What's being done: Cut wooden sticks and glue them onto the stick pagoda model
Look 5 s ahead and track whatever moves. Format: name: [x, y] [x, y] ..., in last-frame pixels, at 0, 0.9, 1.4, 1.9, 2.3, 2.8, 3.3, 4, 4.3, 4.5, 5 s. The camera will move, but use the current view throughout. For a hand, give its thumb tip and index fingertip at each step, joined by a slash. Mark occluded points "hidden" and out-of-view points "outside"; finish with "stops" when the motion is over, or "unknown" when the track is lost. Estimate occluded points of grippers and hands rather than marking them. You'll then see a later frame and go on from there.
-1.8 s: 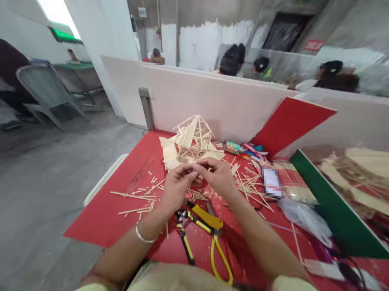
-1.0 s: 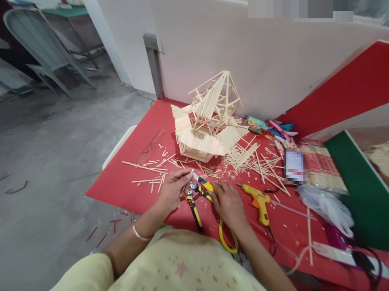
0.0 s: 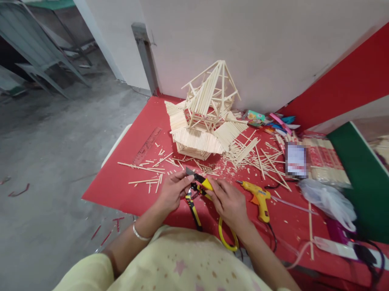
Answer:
yellow utility knife: [205, 183] [205, 185] [205, 186] [215, 191] stops
short wooden stick: [183, 170] [184, 169] [184, 169] [204, 162] [215, 141] [215, 118] [218, 99] [213, 94] stops
left hand: [193, 177]/[194, 178] [193, 179]/[191, 182] [194, 178]/[192, 180] [203, 170]/[202, 163] [214, 149]/[210, 148] [217, 131]/[212, 133] [220, 111]/[214, 120] [214, 111]/[207, 117] [213, 111]/[209, 115] [205, 109]/[207, 114] [212, 109]/[209, 114]
right hand: [210, 193]/[209, 177] [211, 196]/[210, 182] [211, 195]/[209, 182] [215, 178]/[210, 170] [224, 132]/[217, 142] [226, 103]/[228, 90] [220, 90]/[236, 90] [217, 77]/[230, 75] [220, 74]/[231, 71] stops

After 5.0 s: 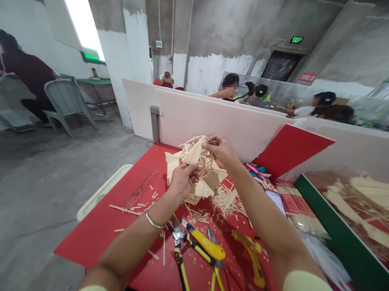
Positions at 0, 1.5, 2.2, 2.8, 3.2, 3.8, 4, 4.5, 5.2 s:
yellow hot glue gun: [249, 244] [249, 244] [251, 248] [255, 153] [232, 139] [233, 135] [224, 142] stops
short wooden stick: [199, 154] [200, 154] [205, 200] [197, 176] [200, 168] [199, 163] stops
left hand: [199, 164]/[197, 166] [200, 165]/[197, 167] [205, 210]/[204, 206] [198, 186]/[195, 184] [202, 178]/[198, 177] [202, 173]/[198, 173] stops
right hand: [202, 144]/[209, 142] [203, 145]/[208, 145] [257, 272]/[261, 267] [245, 164]/[255, 156] [231, 148]/[239, 141] [230, 146]/[241, 139] [227, 152]/[234, 142] [224, 152]/[232, 145] [225, 152]/[232, 145]

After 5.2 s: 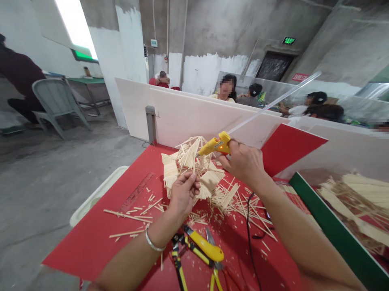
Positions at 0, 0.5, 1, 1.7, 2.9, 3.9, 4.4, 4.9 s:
yellow hot glue gun: [218, 145] [222, 142] [224, 141] [225, 141] [238, 141] [238, 240] stops
short wooden stick: [194, 165] [195, 167] [196, 169] [195, 168] [198, 158] stops
left hand: [198, 175]/[194, 175] [198, 177]/[194, 178] [198, 179]/[195, 179] [197, 178]/[192, 177] [200, 169]/[197, 171] [199, 165]/[197, 168] stops
right hand: [222, 153]/[229, 146] [225, 151]/[233, 144] [226, 150]/[233, 141] [227, 150]/[232, 141] [236, 151]/[244, 144] [239, 225]/[242, 226] [201, 145]/[209, 148] [199, 146]/[207, 147]

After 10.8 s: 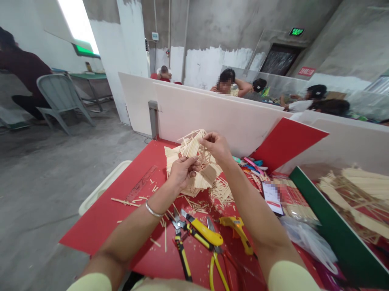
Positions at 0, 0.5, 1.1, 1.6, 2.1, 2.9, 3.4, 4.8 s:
left hand: [198, 156]/[197, 159] [198, 157]/[196, 159] [198, 157]/[197, 160] [197, 166]/[197, 161] [200, 164]/[199, 160] [199, 158]/[201, 157] [198, 158]/[200, 157] [190, 157]/[197, 158]

